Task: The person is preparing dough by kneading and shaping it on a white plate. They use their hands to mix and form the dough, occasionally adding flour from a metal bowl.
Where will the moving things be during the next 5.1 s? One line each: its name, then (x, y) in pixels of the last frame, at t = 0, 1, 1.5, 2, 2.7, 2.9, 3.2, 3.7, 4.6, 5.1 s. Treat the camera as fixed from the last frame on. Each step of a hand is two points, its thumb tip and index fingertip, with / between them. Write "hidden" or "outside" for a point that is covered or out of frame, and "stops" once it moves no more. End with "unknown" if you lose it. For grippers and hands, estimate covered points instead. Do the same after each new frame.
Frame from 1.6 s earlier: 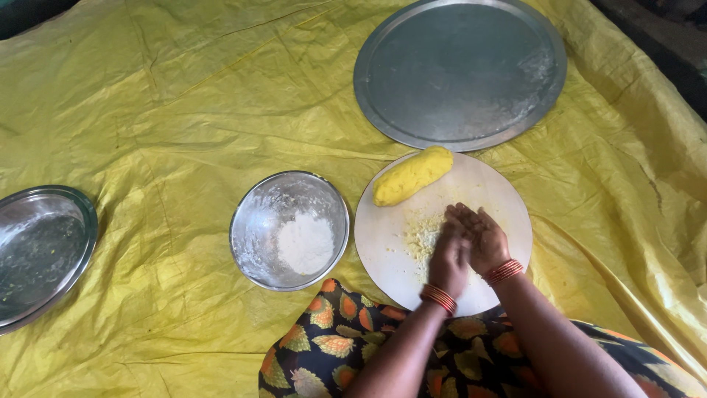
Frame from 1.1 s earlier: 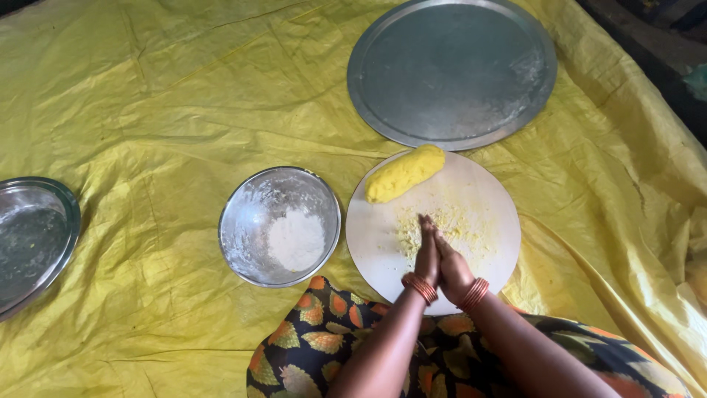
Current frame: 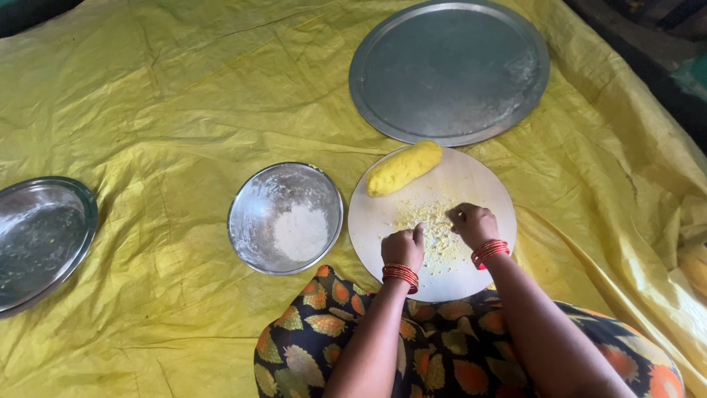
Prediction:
yellow dough log: (404, 168) (404, 168) (404, 168) (404, 168) (404, 168) (404, 168) (398, 170) (386, 162) stops
yellow dough crumbs: (435, 231) (435, 231) (435, 231) (435, 231) (429, 227) (428, 230) (412, 238) (412, 238) (423, 235) (427, 220)
left hand: (419, 231)/(414, 245) outside outside/(485, 395) (448, 331)/(446, 327) (382, 277)/(378, 270) (377, 260)/(374, 254) (384, 280)/(381, 271) (381, 280)/(377, 273) (380, 282)/(380, 277) (382, 287)/(384, 244)
right hand: (450, 216)/(453, 219) (441, 262)/(442, 247) (451, 252)/(453, 245) (446, 274)/(452, 291) (402, 255)/(397, 241) (391, 233)/(389, 205) (368, 202)/(368, 172) (363, 180)/(364, 160) (403, 233)/(412, 207) (395, 247)/(408, 224)

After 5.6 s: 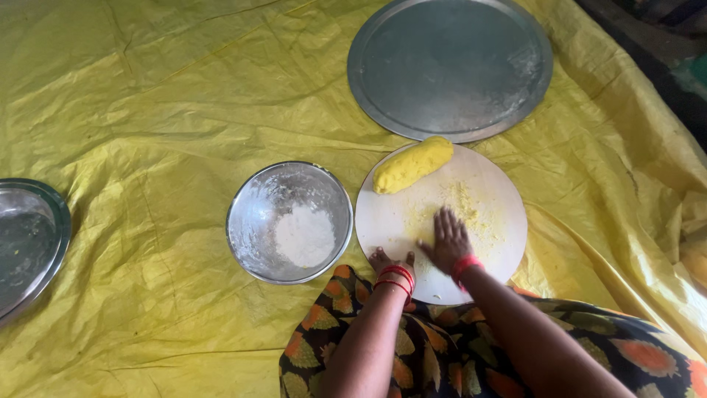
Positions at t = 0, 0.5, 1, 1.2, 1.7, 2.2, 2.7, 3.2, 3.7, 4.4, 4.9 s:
yellow dough crumbs: (455, 222) (454, 224) (456, 225) (458, 222) (456, 214) (459, 213) (453, 215) (453, 225) (451, 224) (455, 227) (449, 237)
left hand: (411, 265)/(403, 253) (411, 254)/(382, 249) (410, 275)/(411, 252) (432, 284)/(422, 279) (435, 269)/(438, 239) (427, 266)/(417, 245) (426, 277)/(421, 265) (427, 275)/(421, 266) (425, 271)/(420, 270) (431, 277)/(425, 272) (428, 281)/(427, 268)
right hand: (419, 239)/(437, 210) (428, 266)/(440, 240) (433, 213)/(449, 190) (435, 216)/(451, 192) (456, 260)/(453, 232) (461, 208)/(489, 185) (441, 250)/(460, 228) (447, 199)/(475, 176) (445, 213)/(451, 197) (432, 226)/(442, 198) (447, 189)/(455, 166)

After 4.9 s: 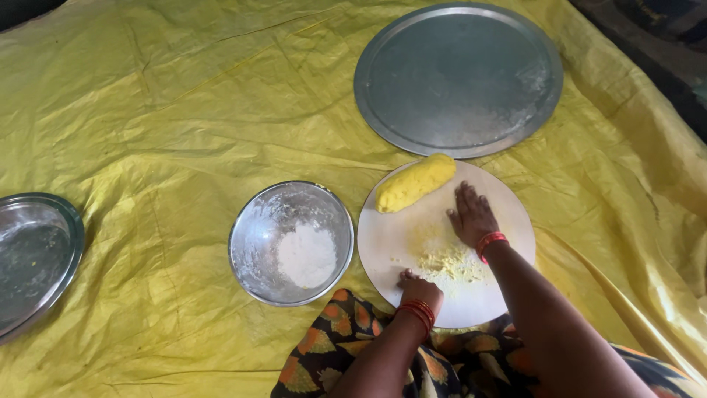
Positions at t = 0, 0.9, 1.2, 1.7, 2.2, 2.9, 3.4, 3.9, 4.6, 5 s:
left hand: (427, 306)/(427, 292) (427, 305)/(425, 289) (426, 298)/(422, 287) (426, 304)/(425, 294) (426, 296)/(423, 294) (421, 299)/(419, 295) (414, 301)/(410, 289) (415, 301)/(409, 291) (409, 325)/(403, 293) (413, 295)/(402, 278)
right hand: (449, 210)/(459, 186) (443, 215)/(457, 187) (433, 270)/(432, 239) (440, 242)/(454, 212) (447, 266)/(451, 242) (487, 250)/(481, 248) (453, 273)/(448, 266) (407, 276)/(419, 242) (420, 303)/(428, 267) (399, 281)/(402, 249)

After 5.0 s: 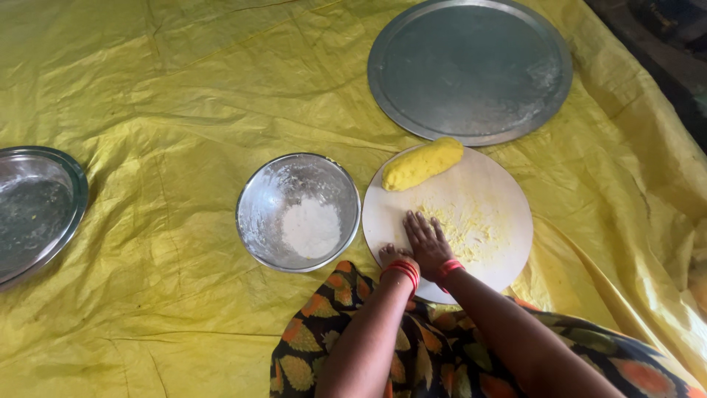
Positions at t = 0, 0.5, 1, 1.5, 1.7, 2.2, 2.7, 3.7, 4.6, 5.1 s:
right hand: (403, 250)/(408, 220) (440, 217)/(457, 192) (424, 245)/(449, 219) (424, 211)/(425, 190) (441, 228)/(425, 214) (457, 230)/(461, 227) (464, 219)/(465, 219) (475, 214)/(472, 215) (473, 229)/(474, 234) (467, 239)/(465, 249)

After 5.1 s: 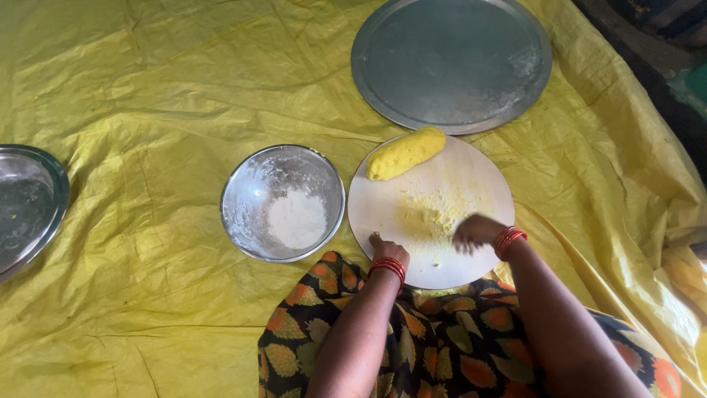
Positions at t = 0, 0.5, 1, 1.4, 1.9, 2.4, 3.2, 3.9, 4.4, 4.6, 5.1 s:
left hand: (397, 271)/(392, 258) (397, 261)/(392, 256) (397, 278)/(393, 262) (398, 266)/(394, 258) (404, 254)/(400, 258) (436, 247)/(409, 218) (363, 219)/(336, 206) (378, 199)/(349, 186) (384, 194)/(356, 180) (389, 193)/(362, 177) (392, 195)/(367, 177)
right hand: (452, 234)/(450, 245) (452, 207)/(447, 198) (410, 202)/(413, 180) (401, 199)/(403, 182) (430, 193)/(441, 170) (416, 208)/(410, 190) (398, 257)/(396, 239) (387, 255)/(390, 225) (389, 224)/(399, 195) (409, 208)/(417, 191) (432, 215)/(429, 207)

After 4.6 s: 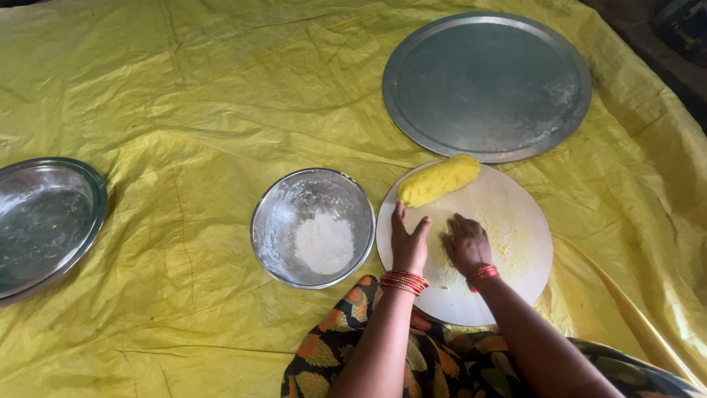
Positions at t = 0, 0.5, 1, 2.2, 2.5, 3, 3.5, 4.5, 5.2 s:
yellow dough crumbs: (467, 243) (466, 251) (475, 252) (472, 258) (474, 256) (470, 254) (471, 263) (469, 258) (466, 251)
left hand: (428, 220)/(399, 200) (432, 222)/(405, 201) (434, 223)/(405, 204) (435, 223)/(407, 202) (438, 224)/(408, 202) (439, 229)/(410, 206) (439, 224)/(410, 203) stops
right hand: (444, 234)/(453, 217) (468, 243)/(464, 234) (441, 254)/(469, 229) (447, 224)/(483, 203) (440, 253)/(459, 218) (419, 296)/(440, 261) (467, 209)/(500, 187) (475, 197)/(508, 179) (416, 283)/(423, 254)

